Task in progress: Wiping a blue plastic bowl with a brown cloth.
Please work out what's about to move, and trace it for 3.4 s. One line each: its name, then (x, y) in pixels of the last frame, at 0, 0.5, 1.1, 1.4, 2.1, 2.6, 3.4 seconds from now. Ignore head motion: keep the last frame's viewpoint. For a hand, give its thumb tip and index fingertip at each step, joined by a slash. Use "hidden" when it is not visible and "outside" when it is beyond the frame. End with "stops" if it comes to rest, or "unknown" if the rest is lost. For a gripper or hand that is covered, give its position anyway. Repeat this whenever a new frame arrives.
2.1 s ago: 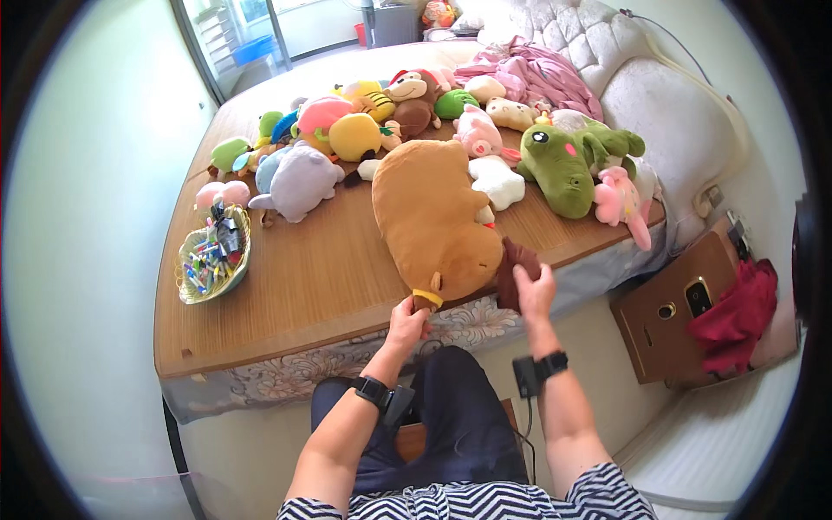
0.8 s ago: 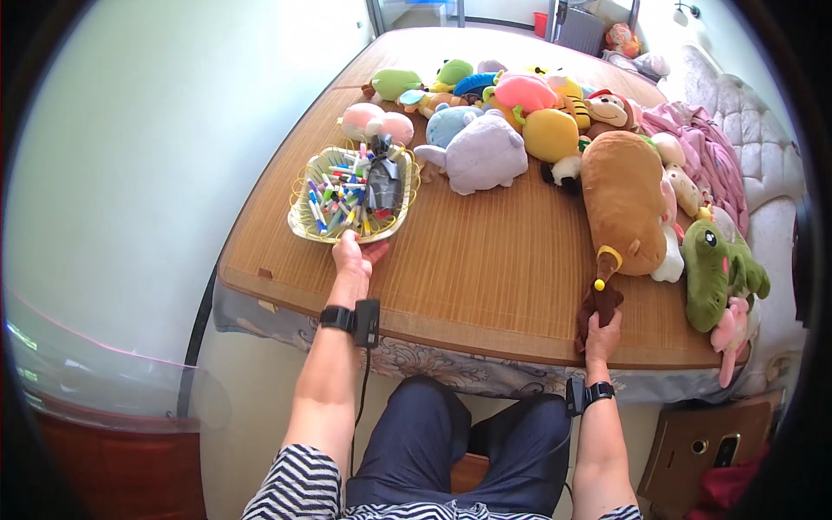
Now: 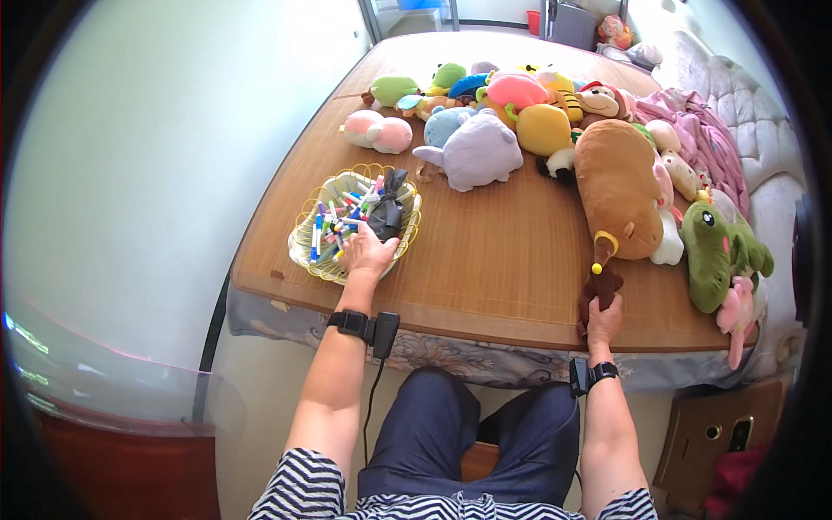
blue plastic bowl: (351, 237) (351, 237) (351, 237) (351, 237) (356, 234) (434, 200) (443, 150)
black spray bottle with red pattern: (386, 212) (352, 209) (356, 216) (377, 223) (382, 235) (494, 253) (496, 255)
yellow wire basket: (356, 221) (356, 221) (356, 221) (356, 221) (361, 222) (480, 235) (479, 205)
white plastic strainer basket: (351, 233) (351, 233) (351, 233) (351, 233) (356, 231) (434, 187) (467, 149)
bunch of colored markers: (338, 221) (338, 221) (338, 221) (338, 221) (353, 223) (491, 216) (532, 190)
left hand: (395, 241)/(365, 229) (350, 215)/(354, 216) (352, 239)/(332, 227) (371, 247)/(343, 224) (350, 273)/(354, 259) (441, 252)/(437, 231) (442, 225)/(417, 201)

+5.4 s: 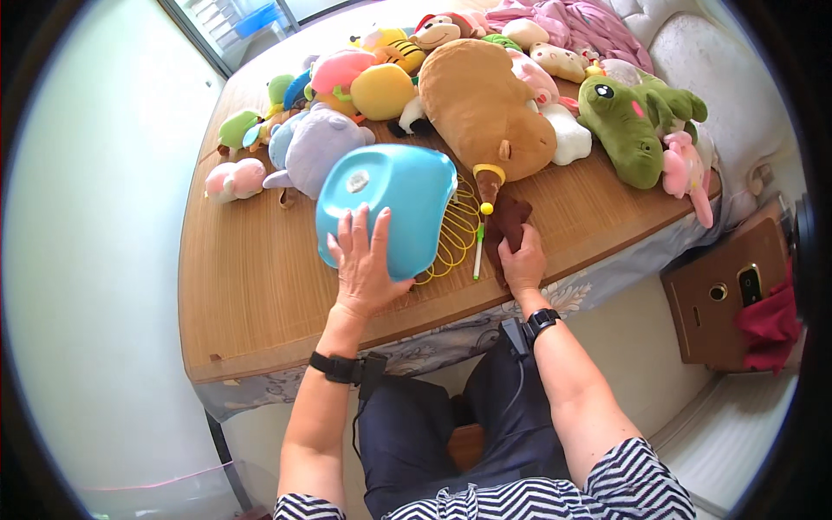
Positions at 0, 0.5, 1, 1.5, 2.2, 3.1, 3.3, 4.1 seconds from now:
blue plastic bowl: (386, 208) (350, 231) (387, 228) (389, 224) (395, 216) (364, 222) (343, 304) (361, 388)
brown cloth: (506, 226) (504, 227) (504, 226) (503, 227) (503, 228) (502, 227) (517, 233) (400, 377)
left hand: (407, 278)/(387, 210) (379, 301)/(341, 240) (396, 290)/(354, 255) (342, 257)/(350, 269) (372, 265)/(381, 259) (324, 288)/(318, 248) (312, 380)/(298, 327) (383, 443)/(371, 405)
right hand: (506, 239)/(521, 225) (505, 236)/(519, 221) (504, 238)/(518, 223) (505, 238)/(518, 225) (506, 238)/(519, 224) (503, 235)/(518, 219) (523, 235)/(534, 222) (398, 402)/(409, 364)

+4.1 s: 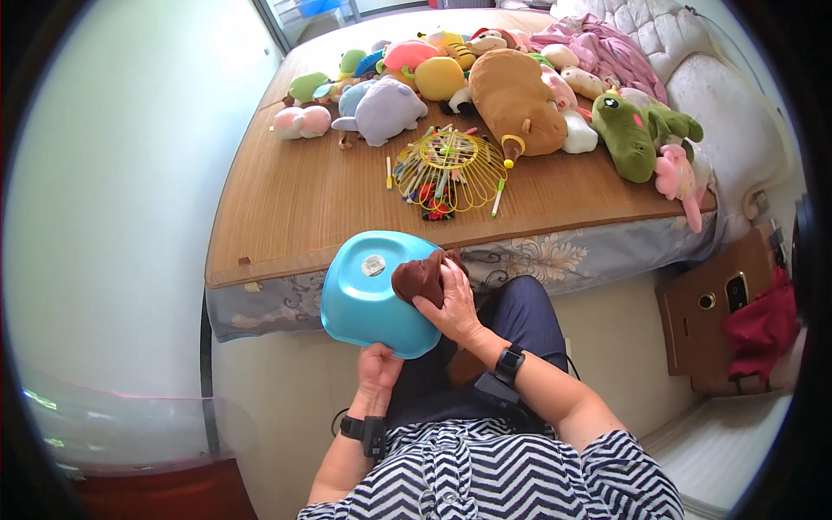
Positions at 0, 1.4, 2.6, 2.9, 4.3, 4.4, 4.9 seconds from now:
brown cloth: (422, 276) (400, 235) (463, 256) (436, 298) (460, 258) (463, 268) (454, 318)
right hand: (416, 298)/(432, 265) (400, 244)/(405, 231) (464, 261)/(465, 254) (432, 307)/(453, 288) (454, 269)/(456, 269) (454, 279)/(458, 276) (444, 320)/(445, 305)

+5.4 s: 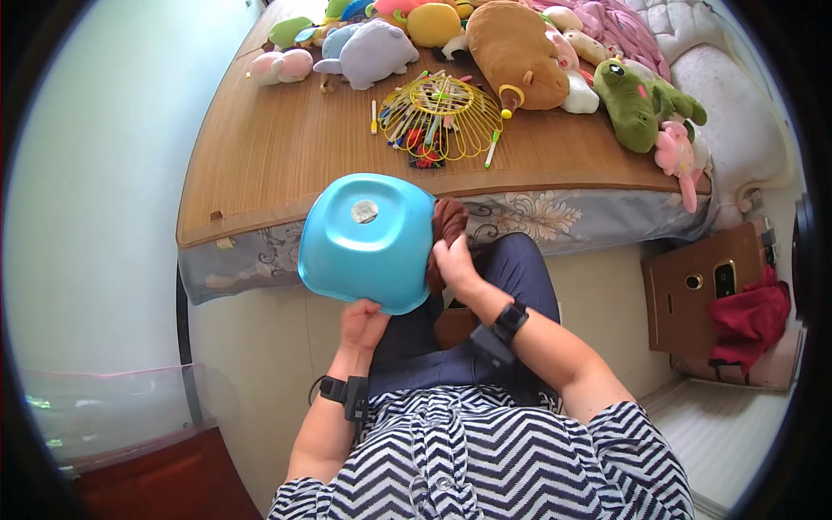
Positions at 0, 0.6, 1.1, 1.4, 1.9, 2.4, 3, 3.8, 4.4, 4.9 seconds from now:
blue plastic bowl: (367, 242) (372, 243) (383, 250) (382, 247) (389, 247) (395, 253) (408, 262) (413, 269) (407, 257) (435, 269)
brown cloth: (447, 229) (455, 215) (460, 212) (463, 211) (473, 230) (516, 205) (462, 203) (453, 195) (524, 241) (522, 242)
left hand: (374, 307)/(375, 270) (369, 309)/(371, 273) (369, 318)/(378, 282) (373, 315)/(378, 277) (376, 317)/(381, 275) (366, 317)/(375, 274) (380, 328)/(393, 285) (385, 335)/(400, 292) (364, 329)/(374, 283) (375, 324)/(394, 286)
right hand: (438, 246)/(444, 232) (458, 206)/(448, 203) (456, 213)/(454, 206) (459, 214)/(462, 209) (471, 236)/(473, 225) (542, 198)/(524, 184) (468, 206)/(454, 195) (461, 204)/(450, 193) (541, 231)/(524, 226) (536, 239)/(522, 225)

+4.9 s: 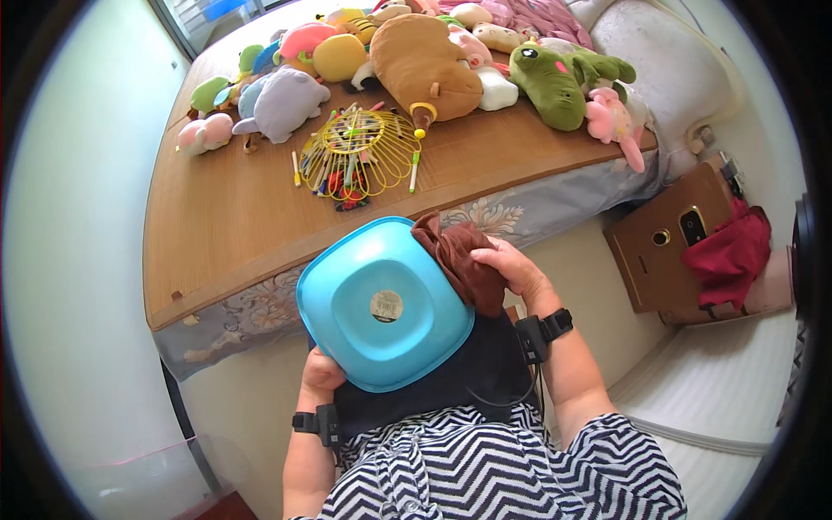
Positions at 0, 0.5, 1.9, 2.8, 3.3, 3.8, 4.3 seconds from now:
blue plastic bowl: (385, 304) (425, 278) (423, 287) (435, 303) (430, 302) (434, 300) (426, 295)
brown cloth: (462, 259) (499, 254) (496, 270) (505, 275) (467, 306) (493, 274) (467, 300)
left hand: (341, 369)/(350, 330) (355, 299)/(365, 285) (356, 306)/(375, 303) (363, 302)/(382, 305) stops
right hand: (474, 253)/(459, 241) (498, 257)/(496, 240) (484, 255)/(486, 248) (502, 269)/(502, 258) (480, 324)/(479, 323) (499, 293)/(496, 286) (478, 317)/(476, 314)

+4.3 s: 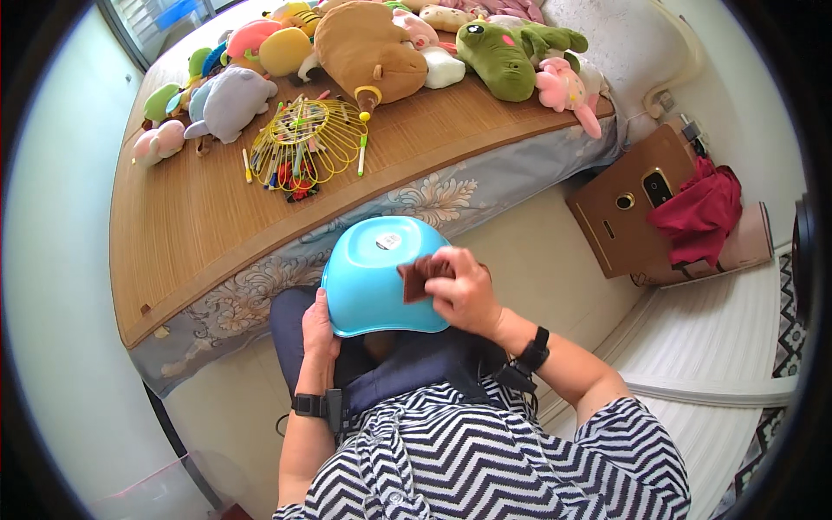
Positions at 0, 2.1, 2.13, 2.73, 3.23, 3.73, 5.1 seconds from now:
brown cloth: (425, 276) (373, 213) (374, 211) (356, 239) (356, 228) (378, 255) (363, 226)
right hand: (439, 292)/(435, 289) (375, 221)/(372, 221) (378, 217)/(375, 216) (364, 240)/(362, 236) (361, 232)/(361, 223) (397, 262)/(386, 266) (372, 240)/(369, 243)

